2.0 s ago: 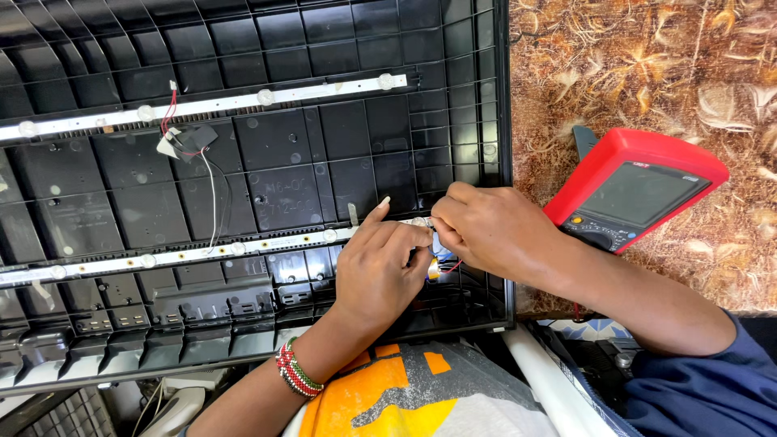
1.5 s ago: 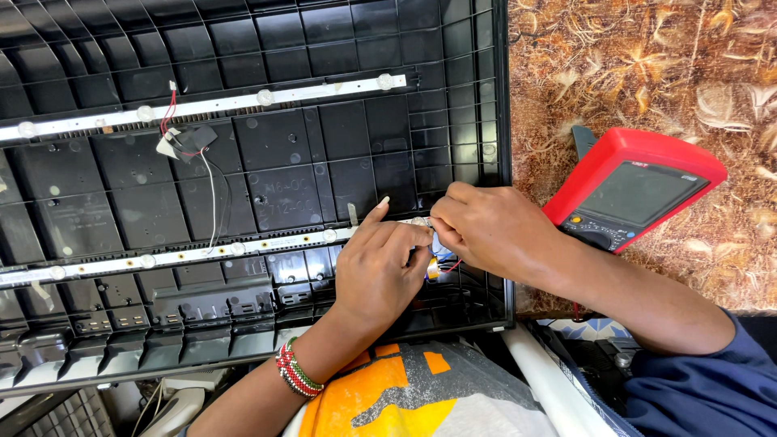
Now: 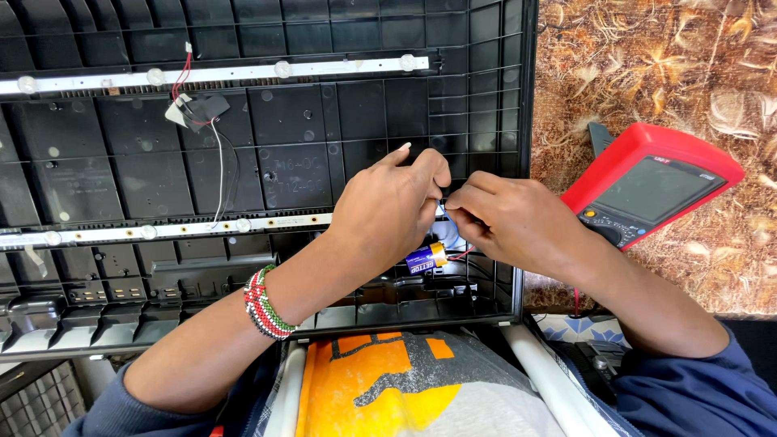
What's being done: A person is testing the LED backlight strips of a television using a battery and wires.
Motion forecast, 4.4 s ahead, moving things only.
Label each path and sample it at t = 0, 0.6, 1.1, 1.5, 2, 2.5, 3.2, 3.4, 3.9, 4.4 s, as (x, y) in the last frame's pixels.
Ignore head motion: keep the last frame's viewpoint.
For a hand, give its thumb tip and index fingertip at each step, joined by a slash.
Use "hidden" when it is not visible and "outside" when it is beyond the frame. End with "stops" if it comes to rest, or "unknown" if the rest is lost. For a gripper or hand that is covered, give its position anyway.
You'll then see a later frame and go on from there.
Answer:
9V battery with red and blue wires: (426, 257) (427, 258) (426, 258) (426, 259) (418, 275) (417, 304) (432, 306) (427, 307) (434, 298) (435, 295)
left hand: (436, 200)/(434, 178) (437, 202)/(432, 182) (437, 202)/(433, 182) (427, 202)/(430, 189) (411, 214)/(421, 210) (395, 295)/(400, 293) (409, 280)/(385, 275) (410, 277)/(391, 274) (409, 271)/(407, 266) (409, 272)/(392, 271)
right hand: (462, 211)/(467, 219) (462, 210)/(470, 222) (462, 209)/(470, 222) (457, 212)/(462, 220) (460, 213)/(455, 208) (428, 257)/(432, 248) (427, 251)/(426, 249) (430, 258)/(428, 251) (432, 243)/(427, 242) (429, 237)/(427, 237)

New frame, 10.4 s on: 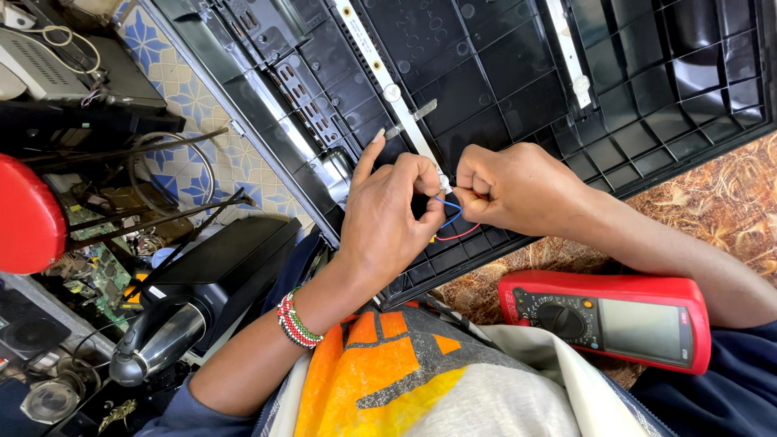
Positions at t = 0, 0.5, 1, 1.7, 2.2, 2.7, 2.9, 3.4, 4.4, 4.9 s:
9V battery with red and blue wires: (433, 238) (432, 239) (430, 230) (421, 231) (438, 238) (445, 233) (446, 233) (439, 219) (407, 219) (408, 218)
left hand: (434, 195)/(430, 185) (438, 197)/(431, 188) (440, 190)/(440, 187) (460, 234)/(443, 217) (438, 222)/(442, 215) (437, 221)/(437, 222) (435, 221)/(434, 222) (423, 200)/(422, 212) (433, 198)/(429, 204) (433, 196)/(429, 205)
right hand: (463, 187)/(475, 189) (463, 191)/(472, 190) (471, 167)/(453, 174) (455, 199)/(471, 206) (451, 215)/(451, 219) (452, 215)/(456, 213) (453, 209)/(451, 213) (462, 179)/(454, 181) (463, 188)/(464, 186) (464, 188)/(467, 193)

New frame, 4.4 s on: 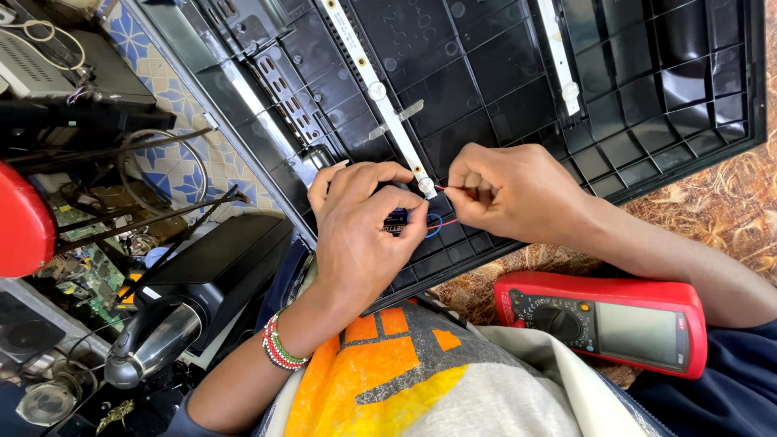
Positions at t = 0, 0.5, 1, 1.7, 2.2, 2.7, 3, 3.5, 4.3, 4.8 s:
9V battery with red and blue wires: (398, 222) (399, 221) (401, 221) (401, 220) (401, 221) (400, 222) (401, 221) (401, 222) (432, 242) (413, 240)
left hand: (425, 201)/(421, 207) (426, 198)/(421, 208) (426, 201)/(420, 209) (426, 200)/(420, 208) (427, 201)/(421, 209) (425, 204)/(420, 209) (426, 201)/(421, 207) (427, 204)/(421, 207) (433, 236)/(425, 237) (421, 225)/(418, 239)
right hand: (456, 189)/(457, 187) (457, 189)/(460, 194) (456, 190)/(459, 194) (456, 185)/(467, 197) (455, 185)/(466, 197) (456, 185)/(468, 198) (456, 186)/(467, 196) (453, 189)/(465, 197) (442, 231)/(442, 232) (444, 226)/(437, 221)

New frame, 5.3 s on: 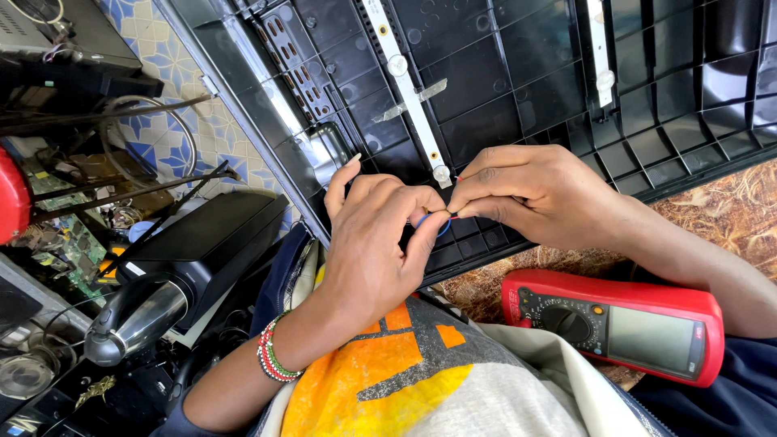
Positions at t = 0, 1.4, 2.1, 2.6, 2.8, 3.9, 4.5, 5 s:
9V battery with red and blue wires: (430, 223) (417, 207) (423, 208) (423, 207) (422, 208) (420, 208) (409, 221) (450, 218)
left hand: (440, 209)/(438, 221) (428, 184)/(430, 198) (433, 183)/(436, 195) (433, 182)/(433, 194) (432, 184)/(433, 194) (429, 183)/(431, 192) (434, 214)/(436, 208) (106, 119)/(121, 88)
right hand: (466, 208)/(451, 207) (466, 177)/(463, 173) (467, 177)/(472, 172) (466, 182)/(474, 187) (466, 182)/(473, 186) (466, 182)/(474, 188) (506, 139)/(495, 125) (576, 178)/(562, 140)

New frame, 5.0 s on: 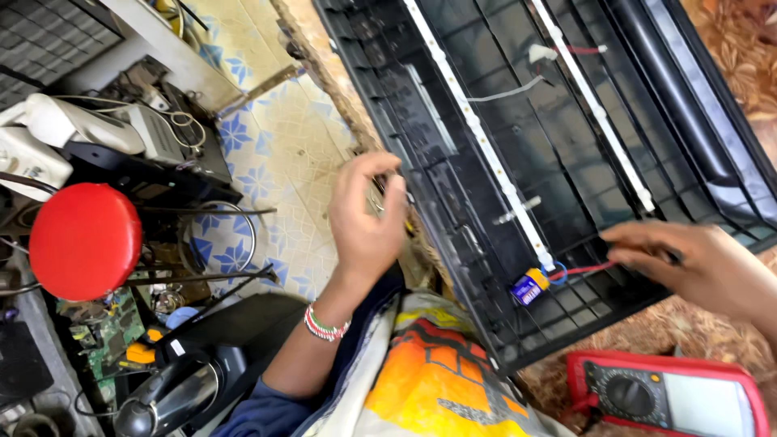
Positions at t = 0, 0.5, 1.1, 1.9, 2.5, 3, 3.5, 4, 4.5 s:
9V battery with red and blue wires: (529, 286) (550, 254) stops
clear-handled tester screwdriver: hidden hidden hidden hidden hidden hidden (562, 260) (537, 256) (532, 253)
left hand: (392, 176)/(397, 165) (352, 179)/(353, 187) (398, 185)/(374, 181) (417, 204)/(415, 207) (336, 187)/(335, 197) (416, 200)/(408, 209) (486, 237)/(549, 180) (492, 234)/(556, 194) (490, 232)/(552, 193)

